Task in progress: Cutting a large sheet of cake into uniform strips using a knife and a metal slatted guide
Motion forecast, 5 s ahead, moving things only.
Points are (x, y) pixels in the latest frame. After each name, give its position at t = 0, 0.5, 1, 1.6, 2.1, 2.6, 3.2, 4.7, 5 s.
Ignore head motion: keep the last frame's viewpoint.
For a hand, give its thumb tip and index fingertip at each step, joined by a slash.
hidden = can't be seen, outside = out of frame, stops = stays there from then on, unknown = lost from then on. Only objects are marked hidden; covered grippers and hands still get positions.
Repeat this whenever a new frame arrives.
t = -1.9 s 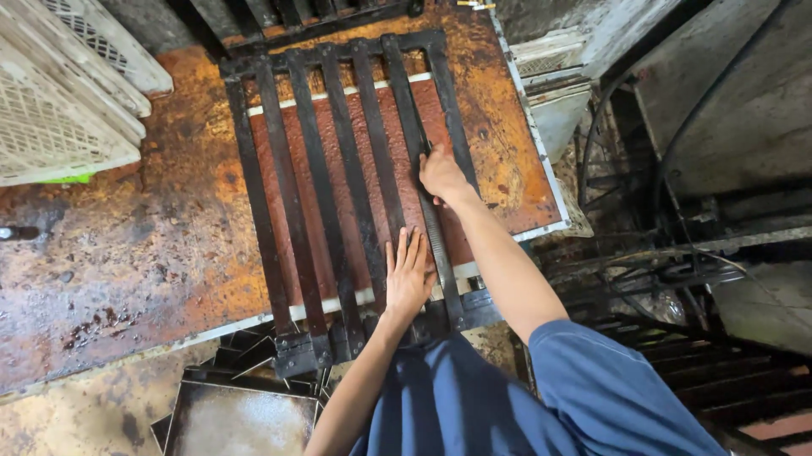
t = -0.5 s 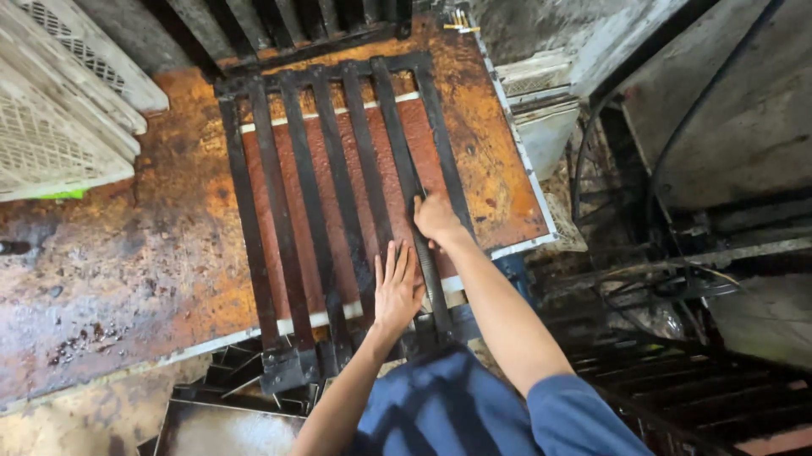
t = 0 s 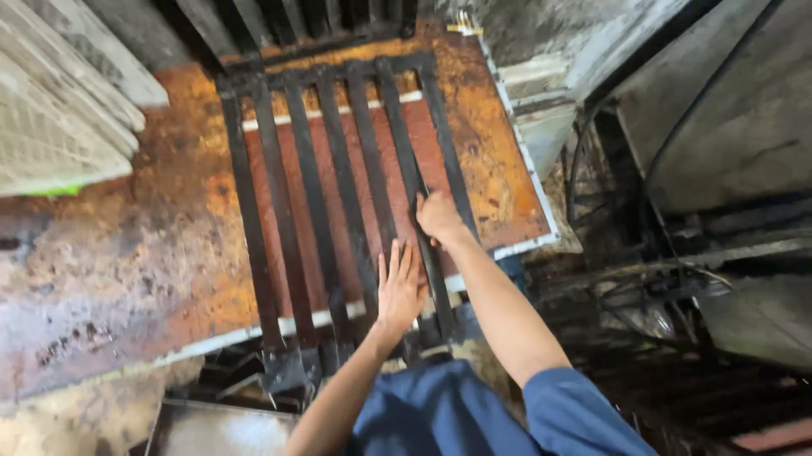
black-handled knife with dark blade: (424, 191) (432, 204) (435, 220) (438, 239) (444, 262) (466, 338) (424, 223) (389, 160) (400, 184)
left hand: (427, 285)/(418, 246) (427, 281)/(417, 242) (425, 282)/(416, 244) (427, 281)/(417, 242) (426, 283)/(416, 243) (426, 282)/(414, 243) (395, 298)/(386, 258) (392, 292)/(385, 256) (391, 291)/(385, 253)
right hand: (420, 197)/(436, 203) (414, 214)/(434, 221) (416, 229)/(433, 240) (433, 251)/(445, 261) (425, 263)/(443, 285) (456, 344)/(466, 364) (415, 224)/(430, 223) (380, 166)/(398, 173) (391, 184)/(411, 192)

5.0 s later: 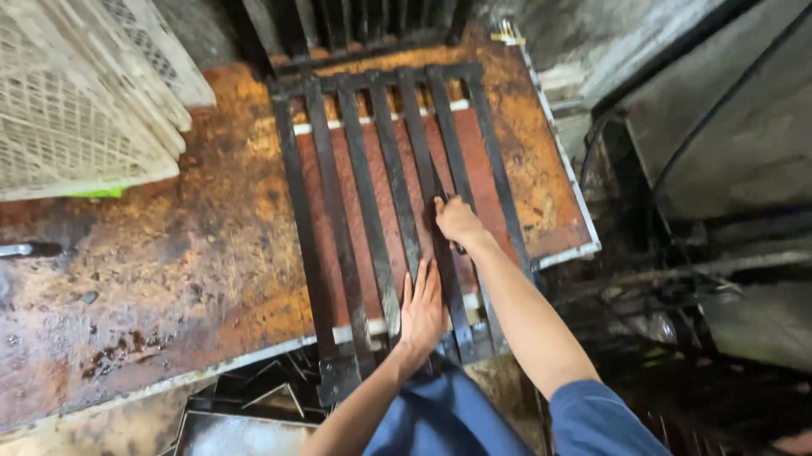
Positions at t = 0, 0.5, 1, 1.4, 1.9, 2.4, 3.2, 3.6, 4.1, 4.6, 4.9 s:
black-handled knife with dark blade: (443, 195) (446, 203) (458, 258) (475, 326) (469, 310) (466, 306) (488, 369) (491, 379) (432, 185) (400, 152) (406, 169)
left hand: (441, 302)/(437, 264) (442, 300)/(437, 262) (443, 300)/(436, 263) (443, 297)/(436, 259) (442, 302)/(437, 264) (440, 299)/(435, 262) (444, 297)/(436, 262) (438, 298)/(433, 262) (413, 304)/(407, 264) stops
right hand: (436, 194)/(451, 203) (439, 210)/(451, 222) (444, 256)/(456, 260) (465, 322)/(477, 331) (457, 306)/(466, 315) (455, 315)/(463, 327) (475, 376)/(484, 396) (487, 401)/(496, 420) (426, 196)/(433, 189) (390, 163)/(393, 137) (404, 175)/(406, 152)

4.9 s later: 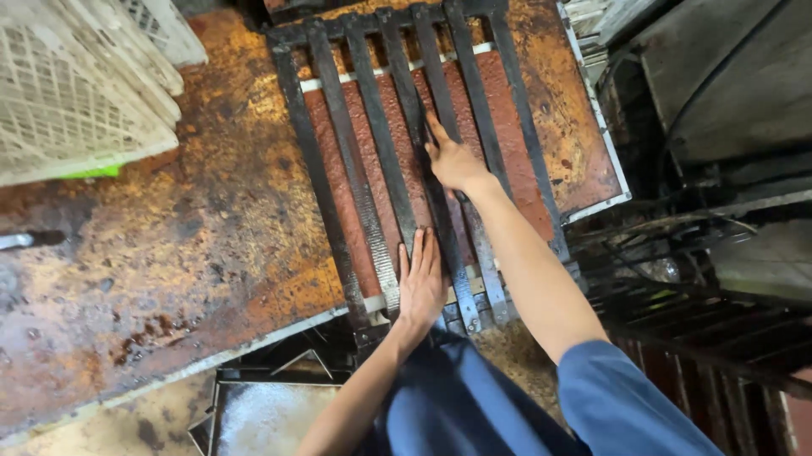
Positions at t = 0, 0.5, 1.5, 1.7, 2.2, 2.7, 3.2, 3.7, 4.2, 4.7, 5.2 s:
black-handled knife with dark blade: (429, 133) (434, 149) (441, 190) (456, 226) (466, 264) (470, 281) (472, 288) (470, 301) (486, 342) (490, 345) (559, 371)
left hand: (443, 278)/(435, 237) (443, 280)/(435, 239) (441, 277)/(433, 237) (442, 277)/(433, 236) (441, 277)/(434, 235) (440, 275)/(433, 235) (441, 275)/(434, 235) (441, 274)/(433, 233) (443, 275)/(434, 234) (443, 273)/(435, 233) (322, 311)/(346, 301)
right hand: (428, 140)/(427, 114) (427, 165)/(427, 132) (434, 201)/(433, 164) (447, 240)/(448, 203) (455, 276)/(454, 234) (460, 299)/(460, 257) (467, 302)/(467, 265) (468, 309)/(469, 274) (479, 345)/(478, 306) (482, 364)/(482, 323) (544, 393)/(565, 358)

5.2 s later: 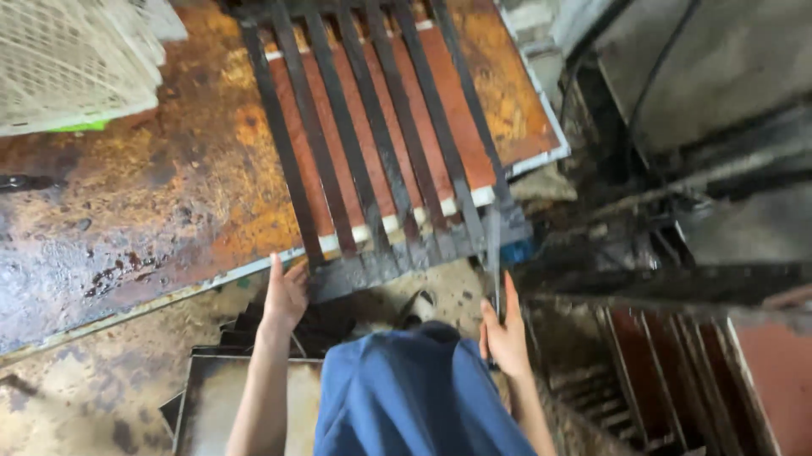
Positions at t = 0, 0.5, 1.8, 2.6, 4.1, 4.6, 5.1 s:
black-handled knife with dark blade: (496, 281) (582, 252) (324, 62) (335, 81) (330, 130) (340, 153) (349, 180)
left hand: (280, 249)/(306, 247) (305, 233)/(308, 246) (363, 226)/(347, 177) (361, 223)/(348, 180) stops
right hand: (482, 301)/(503, 272) (569, 266)/(572, 255) (318, 81)/(318, 53) (331, 92)/(332, 68) (319, 146)/(319, 108) (333, 175)/(334, 136) (334, 192)/(334, 154)

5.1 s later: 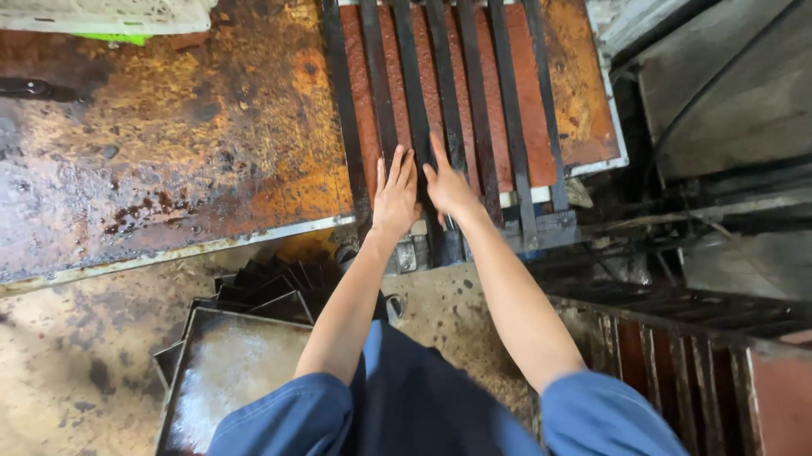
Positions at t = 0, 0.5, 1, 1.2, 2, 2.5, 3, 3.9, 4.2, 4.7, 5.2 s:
black-handled knife with dark blade: (435, 162) (435, 159) (436, 174) (449, 242) (439, 198) (457, 268) (480, 289) (382, 24) (382, 40) (389, 58) (391, 86)
left hand: (417, 207)/(413, 161) (417, 204)/(413, 157) (415, 207)/(412, 162) (418, 205)/(413, 160) (418, 204)/(413, 159) (417, 204)/(413, 162) (378, 211)/(374, 170) (389, 221)/(384, 171) (384, 220)/(381, 171) stops
right hand: (417, 172)/(423, 130) (422, 178)/(429, 136) (428, 192)/(431, 155) (441, 259)/(443, 219) (431, 208)/(436, 170) (449, 278)/(451, 236) (473, 310)/(480, 268) (372, 44)/(375, 10) (375, 47)/(382, 23) (380, 67)/(387, 45) (384, 96)/(389, 60)

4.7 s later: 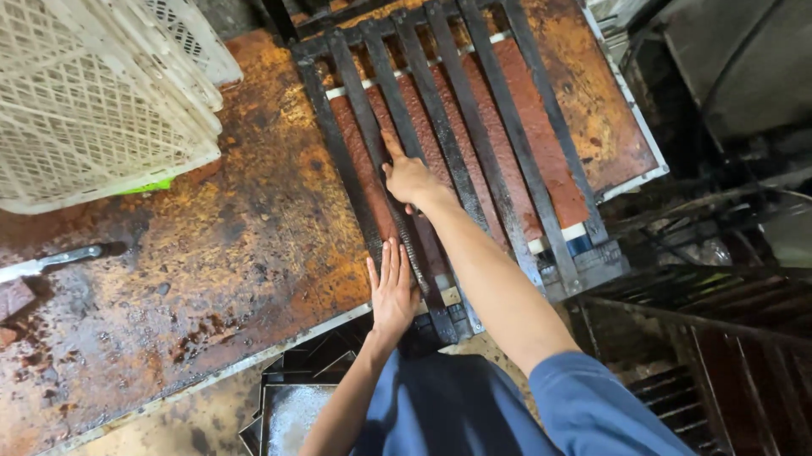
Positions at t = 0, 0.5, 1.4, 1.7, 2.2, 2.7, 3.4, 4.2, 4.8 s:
black-handled knife with dark blade: (387, 155) (395, 179) (409, 210) (424, 248) (426, 254) (432, 278) (470, 338) (479, 369) (474, 348)
right hand: (380, 168)/(383, 141) (390, 193)/(387, 155) (405, 227)/(405, 188) (421, 266)/(418, 224) (418, 274)/(417, 230) (425, 297)/(425, 252) (464, 366)/(462, 319) (472, 386)/(468, 335) (467, 370)/(463, 323)

